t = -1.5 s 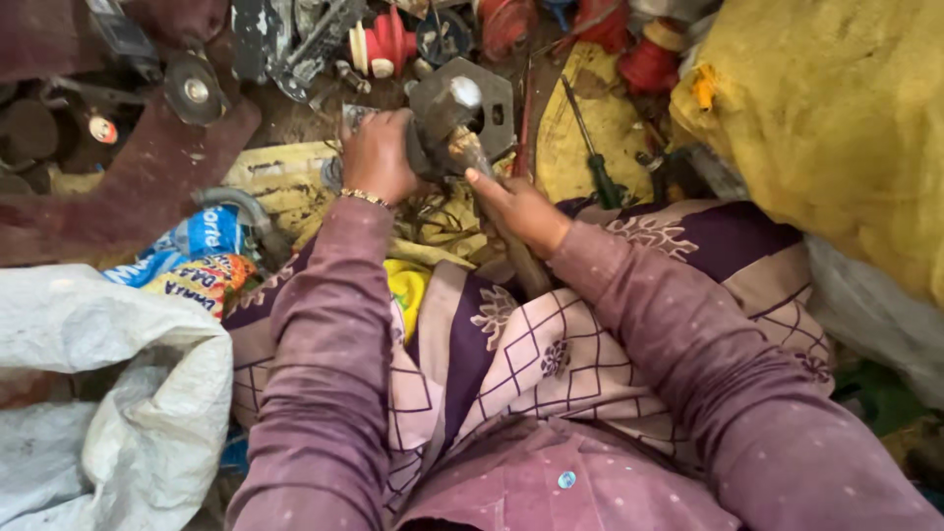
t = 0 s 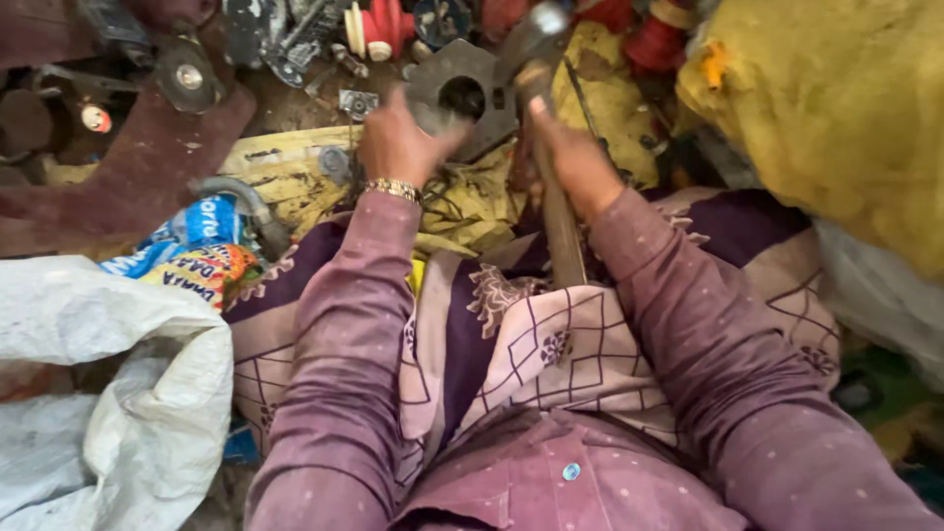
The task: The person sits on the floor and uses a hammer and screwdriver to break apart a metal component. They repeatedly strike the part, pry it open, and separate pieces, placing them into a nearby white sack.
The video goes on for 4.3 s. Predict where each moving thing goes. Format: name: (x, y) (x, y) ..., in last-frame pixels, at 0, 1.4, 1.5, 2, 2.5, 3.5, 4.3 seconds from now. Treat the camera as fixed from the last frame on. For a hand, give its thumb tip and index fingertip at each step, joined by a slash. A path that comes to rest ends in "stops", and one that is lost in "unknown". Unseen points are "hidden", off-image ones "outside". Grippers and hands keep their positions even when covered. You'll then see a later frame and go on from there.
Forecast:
wooden-handled hammer: (543, 125) (498, 113) (530, 107) (498, 146) (567, 125) (559, 109) (559, 109)
grey metal motor stator: (429, 118) (432, 126) (439, 125) (430, 133) (455, 129) (463, 126) (449, 135)
left hand: (457, 135)/(404, 96) (457, 160)/(414, 96) (456, 161)/(410, 95) (443, 164)/(409, 98) (465, 178)/(441, 88) (462, 120)/(453, 63) (449, 172)/(453, 98)
right hand: (544, 108)/(534, 156) (489, 140)/(506, 162) (518, 127)/(526, 155) (493, 151)/(509, 175) (544, 117)/(577, 92) (489, 143)/(485, 166) (479, 148)/(497, 151)

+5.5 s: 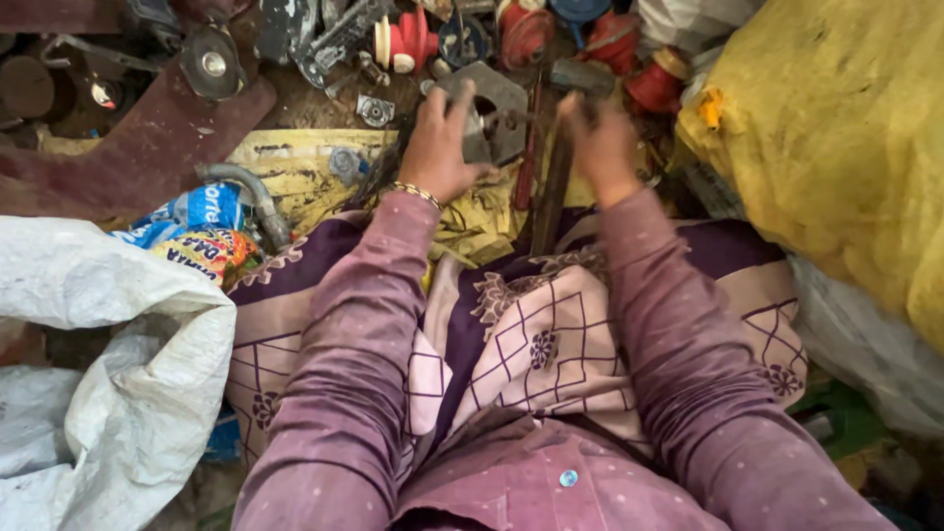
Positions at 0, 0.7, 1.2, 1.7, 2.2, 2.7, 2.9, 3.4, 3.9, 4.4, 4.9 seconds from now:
wooden-handled hammer: (563, 136) (570, 132) (590, 131) (669, 71) (522, 135) (598, 106) (620, 144) (634, 193) stops
grey metal motor stator: (469, 136) (462, 140) (453, 135) (452, 133) (450, 131) (445, 132) (447, 132) (487, 131) (494, 136) (484, 141) (488, 143)
left hand: (490, 174)/(467, 87) (473, 181)/(450, 107) (466, 176)/(441, 98) (467, 174)/(440, 96) (464, 174)/(433, 98) (465, 170)/(432, 94) (462, 166)/(433, 95) (482, 115)/(479, 90) (494, 115)/(510, 114) (480, 119)/(492, 118) (500, 133)/(485, 92)
right hand: (568, 108)/(581, 106) (565, 139)/(587, 139) (585, 107)/(576, 122) (625, 90)/(662, 51) (514, 155)/(530, 137) (594, 116)/(594, 88) (601, 146)/(625, 113) (520, 182)/(541, 119) (517, 173)/(532, 148) (499, 182)/(518, 162) (522, 165)/(519, 149)

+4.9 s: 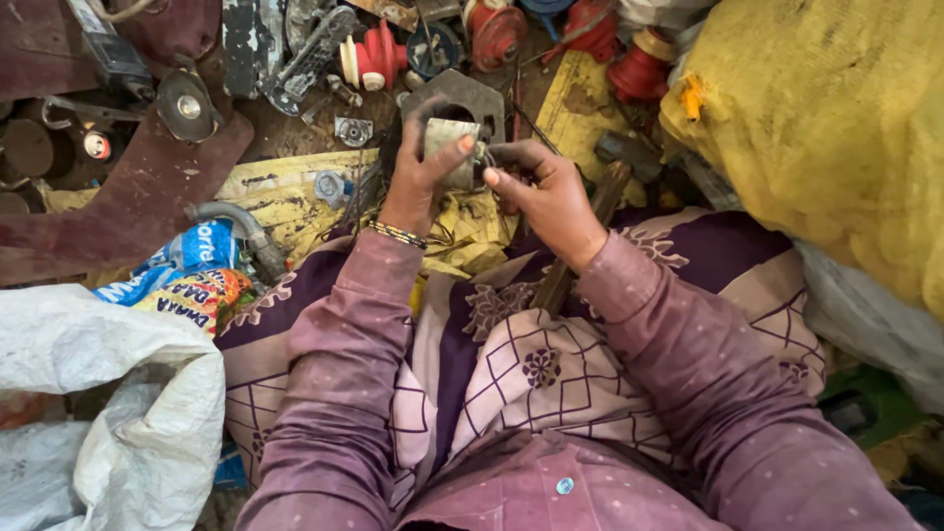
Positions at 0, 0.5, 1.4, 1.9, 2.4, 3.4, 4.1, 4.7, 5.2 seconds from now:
wooden-handled hammer: (606, 201) (606, 201) (606, 201) (606, 201) (606, 201) (606, 201) (589, 202) (589, 196) (465, 176)
grey metal motor stator: (454, 152) (460, 146) (500, 158) (494, 155) (503, 157) (510, 172) (336, 87) (417, 112) (419, 109)
left hand: (463, 141)/(447, 98) (462, 138)/(437, 81) (507, 182)/(503, 95) (528, 194)/(488, 81) (512, 192)/(508, 94) (526, 192)/(505, 119) (330, 96)/(327, 39) (455, 136)/(372, 39) (460, 139)/(394, 73)
right hand: (491, 171)/(488, 154) (485, 173)/(489, 151) (495, 173)/(494, 148) (515, 162)/(495, 143) (504, 168)/(498, 140) (513, 158)/(496, 156) (567, 200)/(584, 138) (581, 149)/(583, 160) (483, 220)/(499, 128)

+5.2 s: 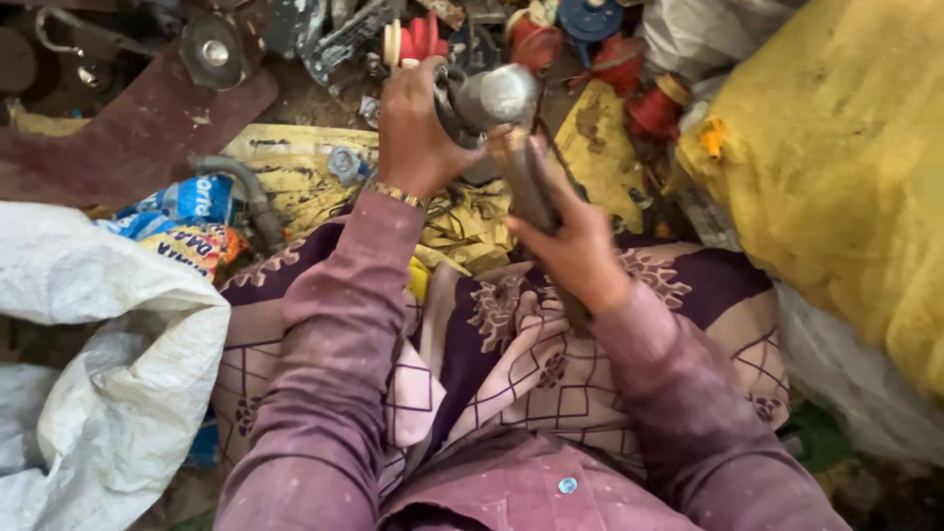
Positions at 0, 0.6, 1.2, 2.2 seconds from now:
wooden-handled hammer: (519, 170) (525, 168) (595, 180) (573, 220)
grey metal motor stator: (456, 106) (461, 114) (433, 94) hidden
left hand: (490, 141)/(440, 67) (506, 141)/(460, 64) (403, 83)/(438, 56) unknown
right hand: (510, 219)/(545, 133) (508, 225)/(539, 140) (570, 193)/(599, 137) (527, 196)/(540, 181)

